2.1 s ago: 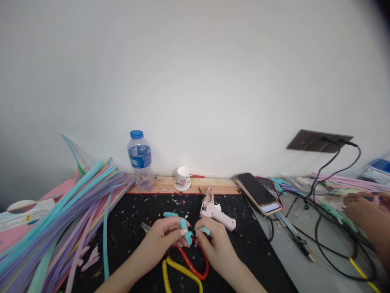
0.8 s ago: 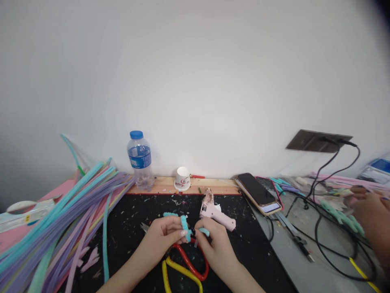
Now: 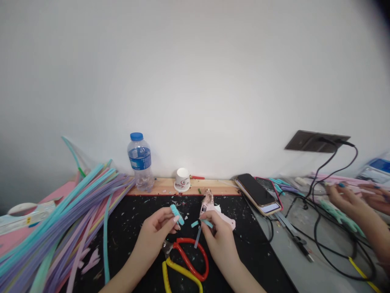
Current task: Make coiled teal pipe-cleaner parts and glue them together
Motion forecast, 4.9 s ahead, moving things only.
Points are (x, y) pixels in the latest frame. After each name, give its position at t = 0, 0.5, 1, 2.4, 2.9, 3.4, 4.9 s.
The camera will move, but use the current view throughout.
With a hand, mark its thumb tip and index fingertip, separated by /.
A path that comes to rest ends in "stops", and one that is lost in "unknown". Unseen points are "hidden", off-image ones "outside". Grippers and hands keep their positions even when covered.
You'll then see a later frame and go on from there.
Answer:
coiled teal pipe-cleaner piece: (177, 215) (174, 212) (175, 213) (171, 212) (172, 211) (168, 208) (168, 209)
short teal pipe-cleaner strip: (202, 222) (183, 231) (184, 232) (183, 229) (183, 229) (183, 227) (203, 209)
pale pink hot glue gun: (213, 211) (213, 211) (209, 209) (206, 219) (207, 215) (209, 206) (207, 204)
left hand: (179, 217)/(179, 214) (177, 215)/(177, 211) (179, 216)/(175, 213) (176, 214)/(174, 214) (175, 214)/(173, 213) (172, 211)/(170, 209) (170, 209)/(171, 207)
right hand: (204, 223)/(199, 222) (200, 233)/(184, 229) (220, 224)/(216, 204) (201, 229)/(205, 232) (206, 221)/(207, 222) (217, 216)/(214, 200) (207, 211)/(213, 214)

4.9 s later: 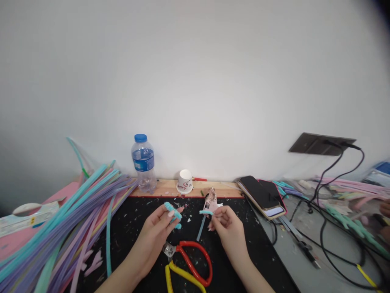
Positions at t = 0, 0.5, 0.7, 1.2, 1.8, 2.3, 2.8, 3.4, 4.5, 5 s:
coiled teal pipe-cleaner piece: (172, 212) (179, 218) (182, 222) (185, 225) (187, 231) (188, 233) (188, 234) (188, 233) (187, 231) (188, 230)
short teal pipe-cleaner strip: (207, 212) (204, 215) (204, 216) (201, 226) (197, 234) stops
left hand: (174, 211)/(175, 210) (182, 220)/(183, 218) (185, 220)/(184, 226) (189, 225)/(186, 227) (191, 233)/(189, 235) (193, 233)/(190, 236) (192, 235)/(190, 239) (192, 234)/(189, 237) (191, 232)/(193, 227) (190, 231)/(193, 230)
right hand: (211, 215)/(217, 217) (210, 219)/(213, 220) (210, 217)/(214, 219) (206, 222)/(210, 220) (202, 232)/(202, 230) (198, 235)/(200, 235) (197, 236)/(198, 238) stops

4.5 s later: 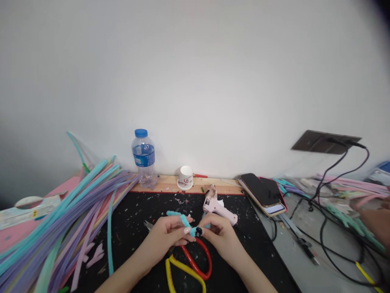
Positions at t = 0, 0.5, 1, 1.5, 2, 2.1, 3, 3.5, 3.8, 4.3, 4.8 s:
left hand: (192, 227)/(194, 222) (191, 226)/(193, 225) (192, 226)/(193, 228) (193, 227)/(195, 227) (193, 227)/(196, 223) (193, 227)/(196, 223) (193, 225)/(196, 228) (192, 225)/(193, 235) stops

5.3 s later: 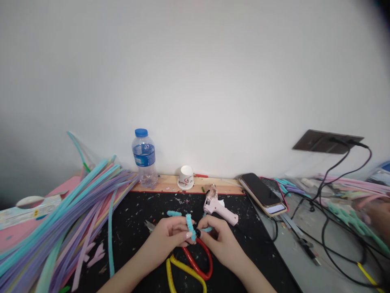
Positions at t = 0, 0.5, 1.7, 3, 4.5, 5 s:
coiled teal pipe-cleaner piece: (191, 228) (190, 226) (192, 227) (191, 225) (197, 231) (196, 222)
left hand: (194, 234)/(198, 226) (195, 234)/(199, 229) (196, 236)/(200, 228) (192, 231)/(192, 242) (197, 235)/(193, 245) (195, 229)/(192, 229)
right hand: (201, 232)/(199, 236) (201, 232)/(199, 238) (197, 235)/(199, 236) (201, 233)/(198, 239) (198, 240)/(199, 247) (201, 229)/(204, 234)

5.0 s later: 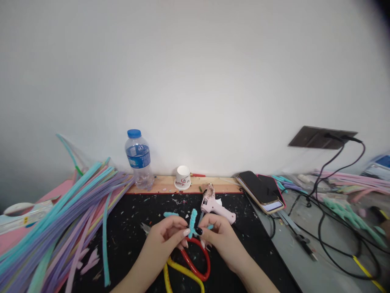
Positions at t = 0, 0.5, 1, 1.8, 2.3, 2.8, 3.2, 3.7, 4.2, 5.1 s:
coiled teal pipe-cleaner piece: (193, 223) (193, 219) (193, 221) (192, 233) (188, 231) (189, 231) (190, 230) (191, 232) (192, 236) (191, 230)
short teal pipe-cleaner strip: (202, 230) (202, 229) (202, 228) (204, 236) (201, 236) (201, 236) (203, 236) (204, 235) (202, 236) (186, 219)
left hand: (191, 230)/(188, 230) (187, 228)/(191, 221) (190, 228)/(193, 221) (192, 241)/(192, 241) (192, 240)/(187, 238) (191, 237)/(186, 237) (192, 238)/(187, 237) (193, 238)/(196, 238) (195, 245)/(193, 245) (192, 233)/(192, 229)
right hand: (197, 230)/(201, 235) (197, 229)/(198, 233) (198, 229)/(196, 232) (194, 241)/(196, 245) (195, 239)/(198, 239) (196, 241)/(198, 241) (196, 243)/(197, 239) (196, 240)/(199, 241) (195, 244)/(199, 242) (195, 227)/(192, 235)

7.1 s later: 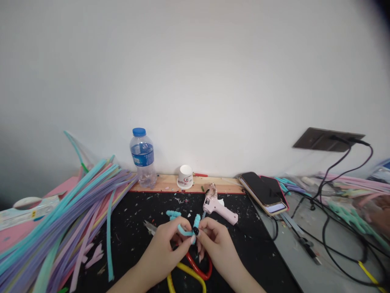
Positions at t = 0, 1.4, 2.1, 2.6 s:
short teal pipe-cleaner strip: (184, 233) (198, 239) (197, 225) (196, 227)
left hand: (193, 236)/(193, 237) (193, 229)/(191, 232) (190, 224)/(193, 222) (191, 224)/(194, 229)

